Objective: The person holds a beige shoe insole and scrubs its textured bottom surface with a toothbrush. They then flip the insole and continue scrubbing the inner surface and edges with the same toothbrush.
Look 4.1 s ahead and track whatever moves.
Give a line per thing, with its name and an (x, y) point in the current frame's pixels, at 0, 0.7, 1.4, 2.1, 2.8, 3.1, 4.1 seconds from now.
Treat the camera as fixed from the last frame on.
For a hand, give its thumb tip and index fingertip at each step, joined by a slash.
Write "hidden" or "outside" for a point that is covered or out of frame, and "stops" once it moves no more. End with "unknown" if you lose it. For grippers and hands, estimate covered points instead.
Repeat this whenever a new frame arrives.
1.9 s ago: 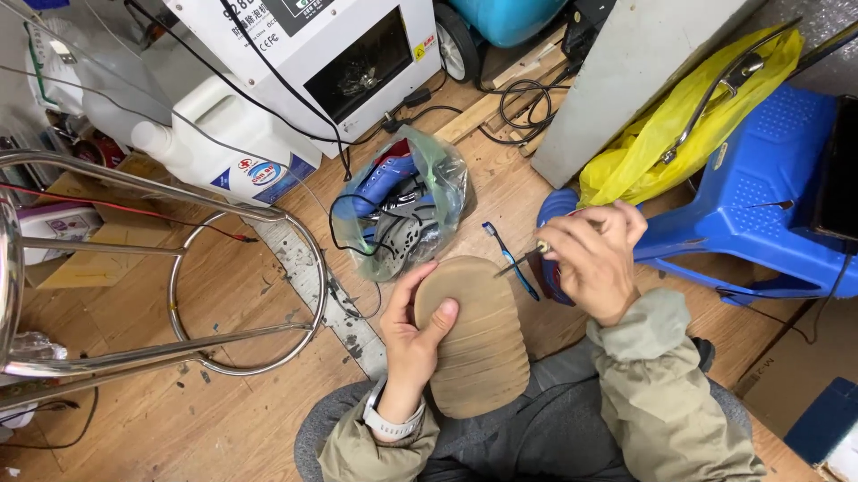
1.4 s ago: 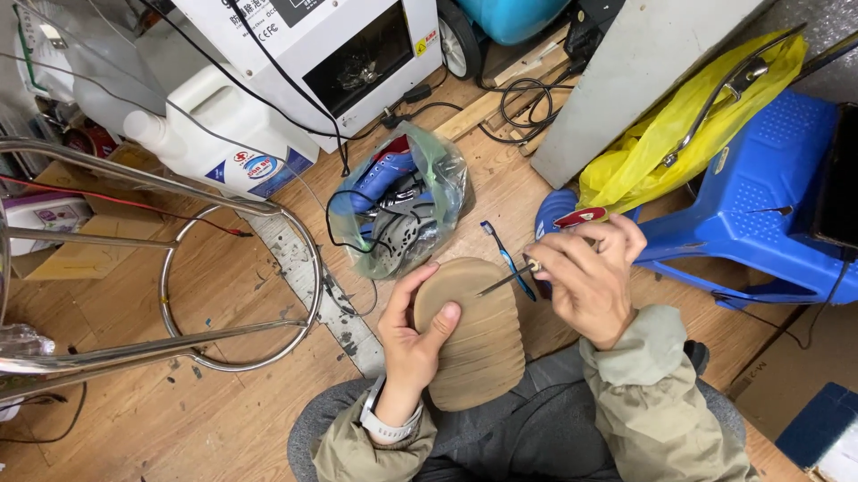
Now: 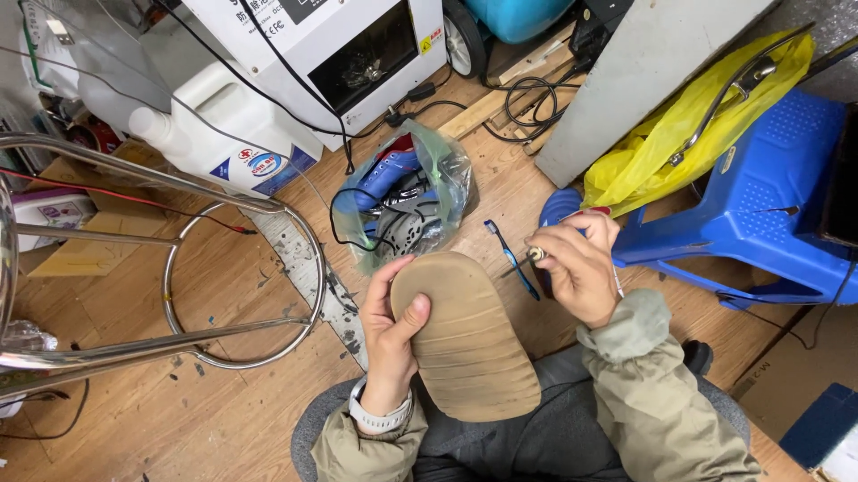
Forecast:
beige ridged-sole slipper: (465, 337) (461, 330) (455, 328) (450, 328) (450, 325) (451, 328) (455, 333)
thin metal tool with wooden handle: (534, 254) (523, 277) (509, 284) (517, 262) (510, 286) (516, 275) (504, 302)
left hand: (416, 292)/(402, 255) (405, 282)/(393, 247) (398, 281)/(385, 249) (402, 288)/(382, 255) (387, 278)/(376, 249) (383, 275)/(375, 248) (379, 272)/(377, 244)
right hand: (538, 265)/(524, 241) (524, 288)/(509, 262) (509, 294)/(501, 271) (516, 272)/(507, 249) (513, 294)/(499, 271) (521, 286)/(505, 261) (508, 311)/(493, 288)

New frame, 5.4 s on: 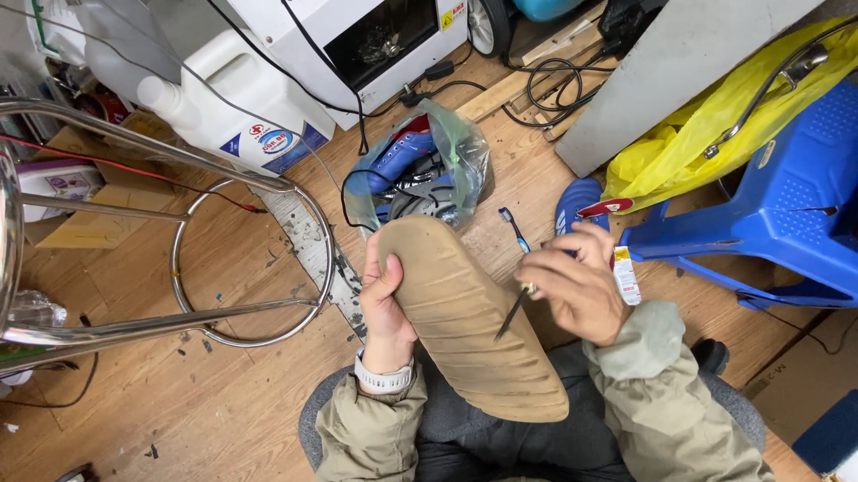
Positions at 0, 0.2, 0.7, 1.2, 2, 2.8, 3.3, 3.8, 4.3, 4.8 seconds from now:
beige ridged-sole slipper: (469, 321) (469, 319) (466, 315) (461, 314) (450, 301) (463, 310) (460, 311) (463, 313) (466, 314) (458, 312)
thin metal tool with wooden handle: (526, 289) (526, 294) (533, 268) (522, 294) (537, 273) (548, 281) (546, 297) (568, 279) (551, 297) (566, 263)
left hand: (392, 254)/(391, 227) (388, 250)/(388, 226) (386, 249)/(384, 226) (382, 248)/(380, 227) (381, 248)/(372, 226) (384, 246)/(381, 223) (382, 245)/(377, 219) (388, 247)/(387, 223) (387, 247)/(388, 223) (382, 245)/(380, 219)
right hand: (532, 299)/(514, 278) (533, 308)/(515, 281) (535, 279)/(521, 257) (525, 305)/(509, 279) (539, 285)/(527, 261) (546, 284)/(538, 267) (553, 308)/(535, 286) (577, 279)/(560, 272) (553, 287)/(541, 289) (569, 272)/(549, 262)

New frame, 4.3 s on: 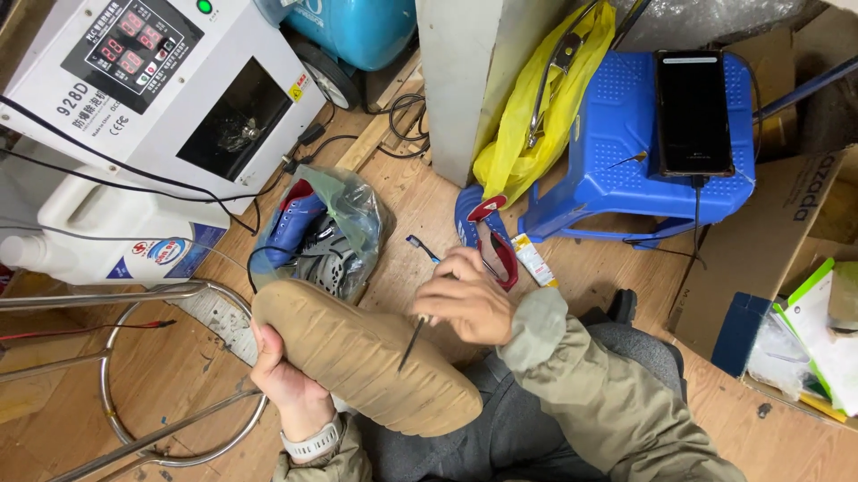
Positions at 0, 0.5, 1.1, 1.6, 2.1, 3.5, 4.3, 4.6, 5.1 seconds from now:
beige ridged-sole slipper: (366, 357) (366, 357) (367, 300) (370, 302) (351, 308) (328, 309) (332, 308) (340, 308) (346, 307)
thin metal tool with wooden handle: (424, 317) (433, 281) (440, 275) (442, 284) (436, 296) (428, 281) (432, 283) (426, 286) (411, 290)
left hand: (263, 326)/(265, 301) (267, 323)/(264, 298) (325, 302)/(314, 286) (333, 321)/(332, 293) (317, 327)/(314, 301) (319, 333)/(281, 301) (307, 335)/(300, 311) (306, 330)/(309, 308) (311, 328)/(313, 305)
right hand: (422, 308)/(412, 313) (437, 288)/(420, 285) (444, 275)/(431, 279) (440, 295)/(433, 276) (435, 305)/(429, 286) (429, 288)/(419, 271) (436, 293)/(422, 272) (427, 295)/(416, 276) (414, 301)/(401, 283)

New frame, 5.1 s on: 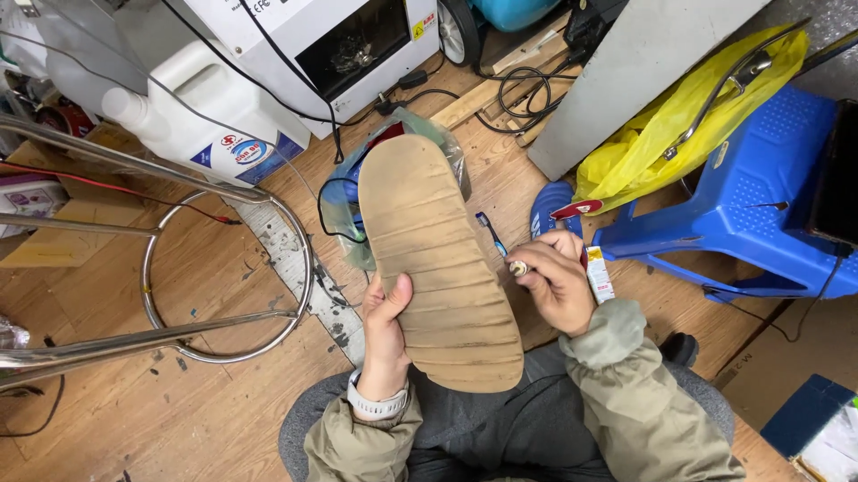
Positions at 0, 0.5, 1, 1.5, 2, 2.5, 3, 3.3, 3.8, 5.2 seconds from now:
beige ridged-sole slipper: (440, 264) (437, 265) (425, 261) (423, 256) (419, 253) (423, 257) (419, 254) (419, 256) (422, 259) (447, 264)
thin metal tool with wooden handle: (517, 268) (516, 295) (533, 267) (520, 281) (525, 274) (522, 263) (510, 295) (508, 297) (523, 273) (507, 321)
left hand: (402, 274)/(405, 252) (399, 272)/(404, 252) (392, 276)/(392, 254) (402, 277)/(392, 262) (398, 274)/(390, 262) (390, 274)/(387, 251) (384, 268)/(381, 244) (380, 269)/(383, 247) (382, 256)/(396, 246) (408, 247)/(432, 248)
right hand: (521, 280)/(506, 258) (517, 308)/(499, 282) (535, 280)/(521, 254) (522, 294)/(509, 267) (526, 285)/(514, 260) (527, 274)/(513, 250) (513, 307)/(497, 282) (513, 309)/(495, 282) (526, 285)/(511, 260) (512, 333)/(493, 307)

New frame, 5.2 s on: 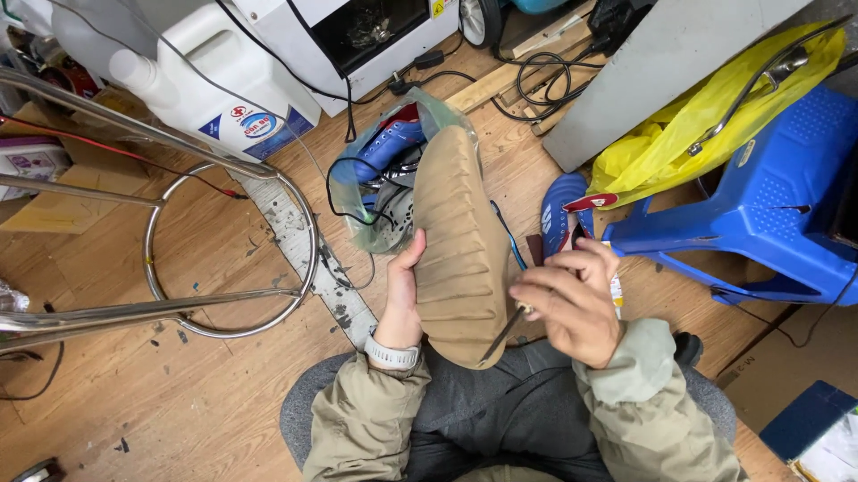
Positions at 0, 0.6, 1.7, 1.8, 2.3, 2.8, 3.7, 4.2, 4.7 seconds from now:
beige ridged-sole slipper: (460, 248) (458, 250) (485, 268) (485, 271) (484, 270) stops
thin metal tool with wooden handle: (523, 308) (524, 305) (534, 294) (528, 296) (546, 276) (535, 293) (551, 260) (536, 306) (537, 285)
left hand: (422, 228)/(445, 231) (416, 227)/(439, 230) (459, 238)/(487, 250) (460, 239)/(487, 251) (456, 239)/(482, 250) (455, 237)/(481, 248) (454, 236)/(479, 245) stops
right hand: (528, 320)/(509, 293) (530, 313)/(512, 288) (533, 294)/(517, 277) (524, 307)/(505, 291) (539, 282)/(526, 264) (530, 300)/(513, 283) (556, 258)/(548, 244) (536, 305)/(512, 296) (538, 294)/(517, 270)

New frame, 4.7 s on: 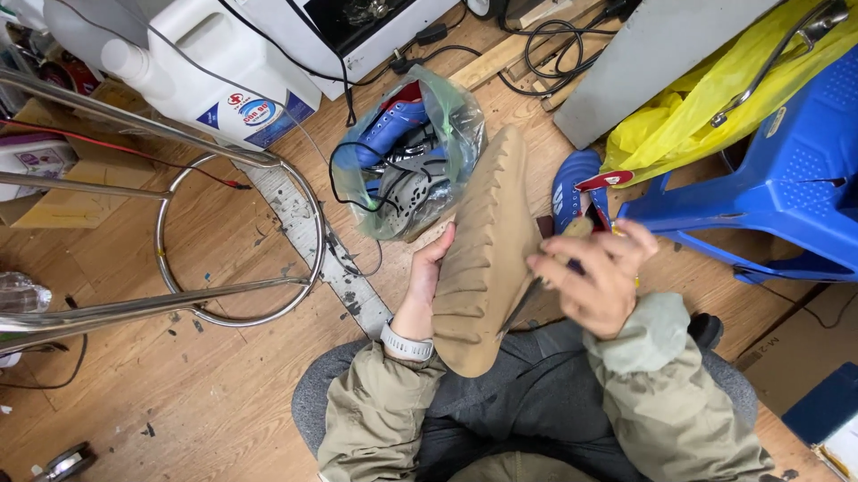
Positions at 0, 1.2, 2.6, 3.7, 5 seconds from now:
beige ridged-sole slipper: (485, 253) (495, 260) (504, 286) (509, 301) (513, 263)
thin metal tool with wooden handle: (544, 272) (571, 243) (582, 253) (601, 247) (603, 278)
left hand: (451, 222)/(478, 231) (457, 226)/(483, 235) (474, 245)/(494, 243) (482, 262)/(503, 244) (512, 275)/(497, 272)
right hand: (546, 281)/(523, 257) (572, 251)/(563, 224) (585, 257)/(579, 228) (603, 251)/(598, 223) (612, 282)/(589, 255)

